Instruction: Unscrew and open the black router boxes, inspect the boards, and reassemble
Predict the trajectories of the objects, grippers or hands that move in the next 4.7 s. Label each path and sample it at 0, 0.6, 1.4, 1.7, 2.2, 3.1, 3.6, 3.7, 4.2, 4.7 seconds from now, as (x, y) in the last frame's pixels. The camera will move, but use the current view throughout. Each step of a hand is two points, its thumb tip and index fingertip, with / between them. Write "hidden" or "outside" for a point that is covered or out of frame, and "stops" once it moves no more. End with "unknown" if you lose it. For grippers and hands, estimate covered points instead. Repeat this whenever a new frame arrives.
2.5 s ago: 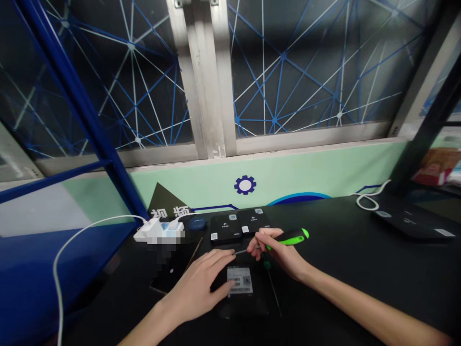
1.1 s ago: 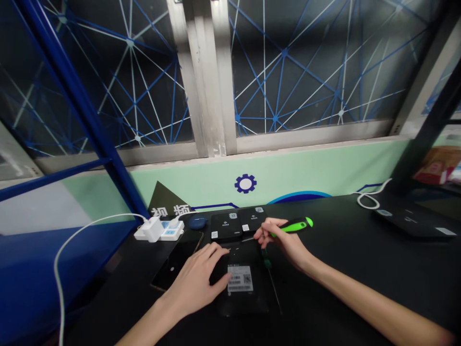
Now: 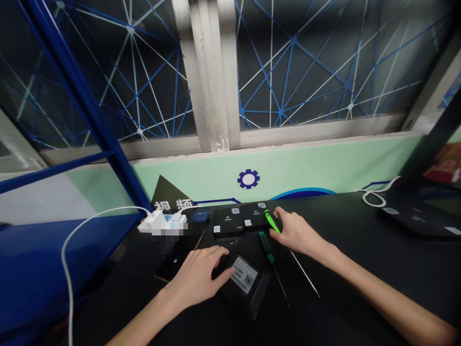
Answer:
lime-green and black long screwdriver: (285, 243) (287, 258) (283, 260) stops
black router cover with white label: (243, 278) (242, 278) (242, 278) (242, 278) (242, 278) (244, 275) (250, 269) (249, 270) stops
black router housing shell: (245, 299) (246, 300) (247, 302) (247, 302) (247, 302) (249, 298) (255, 292) (254, 291) stops
left hand: (232, 269)/(230, 259) (225, 256)/(215, 264) (173, 262)/(149, 249) (175, 265)/(153, 253) (173, 250)/(148, 243) (231, 265)/(223, 263) (238, 258)/(232, 253) (242, 269)/(233, 252) (235, 263)/(233, 246) (247, 296)/(241, 249)
right hand: (274, 231)/(276, 223) (275, 243)/(282, 243) (269, 242)/(281, 244) (268, 242)/(281, 243) (269, 242)/(281, 244) (269, 239)/(281, 241) (270, 237)/(284, 239) (270, 237)/(284, 238) (268, 230)/(280, 232) (264, 244)/(277, 249)

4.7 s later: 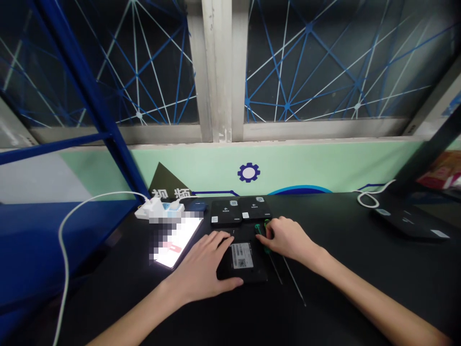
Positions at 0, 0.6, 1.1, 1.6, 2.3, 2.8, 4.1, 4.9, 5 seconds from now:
dark-green short screwdriver: (267, 250) (265, 238) (261, 228) (265, 213) (266, 213) (256, 207) (254, 208) (269, 205) (277, 212)
left hand: (242, 282)/(238, 239) (241, 290)/(237, 239) (242, 288)/(238, 239) (242, 288)/(239, 238) (243, 286)/(241, 239) (244, 288)/(241, 238) (238, 291)/(241, 239) (242, 295)/(241, 239) (242, 296)/(241, 238)
right hand: (260, 235)/(272, 241) (258, 225)/(268, 236) (256, 228)/(259, 222) (264, 208)/(266, 208) (261, 212)/(264, 209) (252, 210)/(252, 208) (251, 205)/(252, 207) (263, 204)/(265, 203) (269, 210)/(271, 203)

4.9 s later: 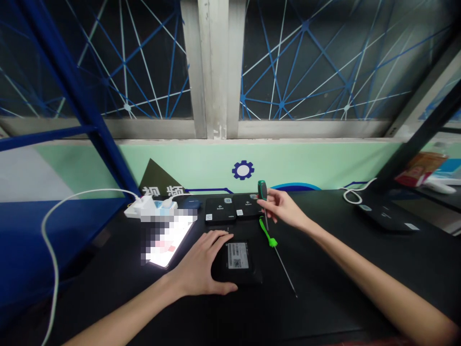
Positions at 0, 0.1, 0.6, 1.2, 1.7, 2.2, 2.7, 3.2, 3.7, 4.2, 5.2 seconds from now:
dark-green short screwdriver: (264, 204) (271, 210) (282, 228) (280, 237) (274, 221) stops
black router cover with white label: (238, 256) (238, 255) (237, 255) (240, 255) (241, 255) (240, 256) (243, 252) (248, 230) (240, 210) (234, 208) (235, 209)
black router housing shell: (241, 276) (240, 274) (243, 274) (246, 274) (248, 273) (243, 275) (244, 271) (244, 268) (238, 261) stops
left hand: (236, 291)/(235, 237) (236, 292)/(235, 236) (226, 287)/(229, 233) (229, 288)/(230, 233) (226, 287)/(227, 233) (227, 290)/(228, 235) (227, 277)/(227, 233) (220, 251)/(207, 265) (216, 254)/(206, 267) (216, 253)/(205, 264) (210, 250)/(204, 261)
right hand: (258, 202)/(259, 201) (263, 207)/(265, 201) (277, 226)/(273, 214) (271, 222)/(272, 217) (254, 242)/(259, 232) (255, 288)/(247, 248) (260, 279)/(257, 247) (259, 247)/(263, 226) (244, 224)/(254, 210) (237, 220)/(245, 207) (250, 249)/(244, 251)

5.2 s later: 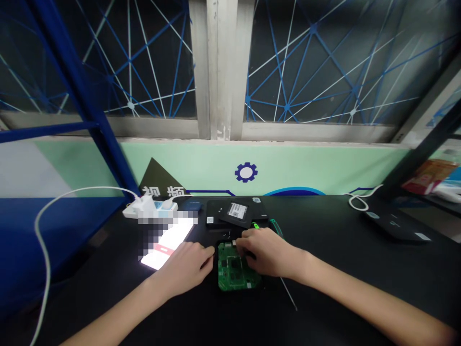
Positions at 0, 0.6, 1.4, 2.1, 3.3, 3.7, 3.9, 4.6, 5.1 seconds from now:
green circuit board: (238, 266) (238, 261) (262, 225) (273, 221) (252, 245) (242, 258) (239, 260) (239, 264) (239, 265)
left hand: (211, 255)/(204, 266) (209, 256)/(205, 265) (220, 253)/(206, 270) (222, 256)/(204, 270) (213, 259)/(206, 270) (211, 259)/(207, 270) (210, 260)/(208, 270) (217, 256)/(207, 271) (217, 256)/(208, 271)
right hand: (253, 255)/(246, 257) (254, 253)/(249, 255) (262, 228)/(271, 230) (267, 229)/(265, 220) (257, 240)/(265, 245) (259, 256)/(258, 255) (260, 257)/(257, 257) stops

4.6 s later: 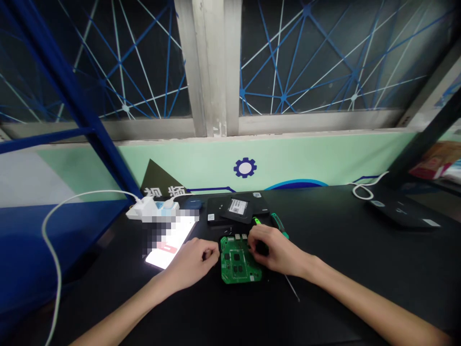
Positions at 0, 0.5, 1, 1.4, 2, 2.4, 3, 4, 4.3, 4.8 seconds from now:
black router cover with white label: (237, 209) (237, 209) (237, 209) (237, 209) (236, 209) (240, 211) (249, 236) (240, 257) stops
right hand: (260, 252)/(257, 253) (259, 250)/(257, 254) (256, 248)/(250, 246) (246, 229)/(241, 205) (230, 222)/(229, 199) (234, 224)/(231, 202) (249, 258)/(238, 230) (242, 294)/(228, 254) (241, 292)/(227, 256) (240, 298)/(226, 255)

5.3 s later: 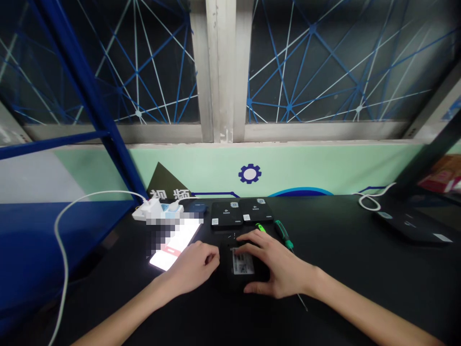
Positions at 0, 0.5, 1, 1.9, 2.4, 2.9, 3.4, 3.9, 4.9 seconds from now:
left hand: (215, 258)/(210, 271) (229, 262)/(210, 270) (231, 268)/(209, 270) (231, 285)/(226, 241) (234, 287)/(226, 240) (231, 285)/(225, 241) (230, 279)/(226, 241) stops
right hand: (248, 297)/(235, 255) (247, 299)/(240, 259) (248, 297)/(247, 263) (259, 292)/(251, 260) (255, 292)/(253, 266) (254, 293)/(252, 266) (255, 288)/(249, 262) (255, 285)/(248, 262) (258, 285)/(253, 260)

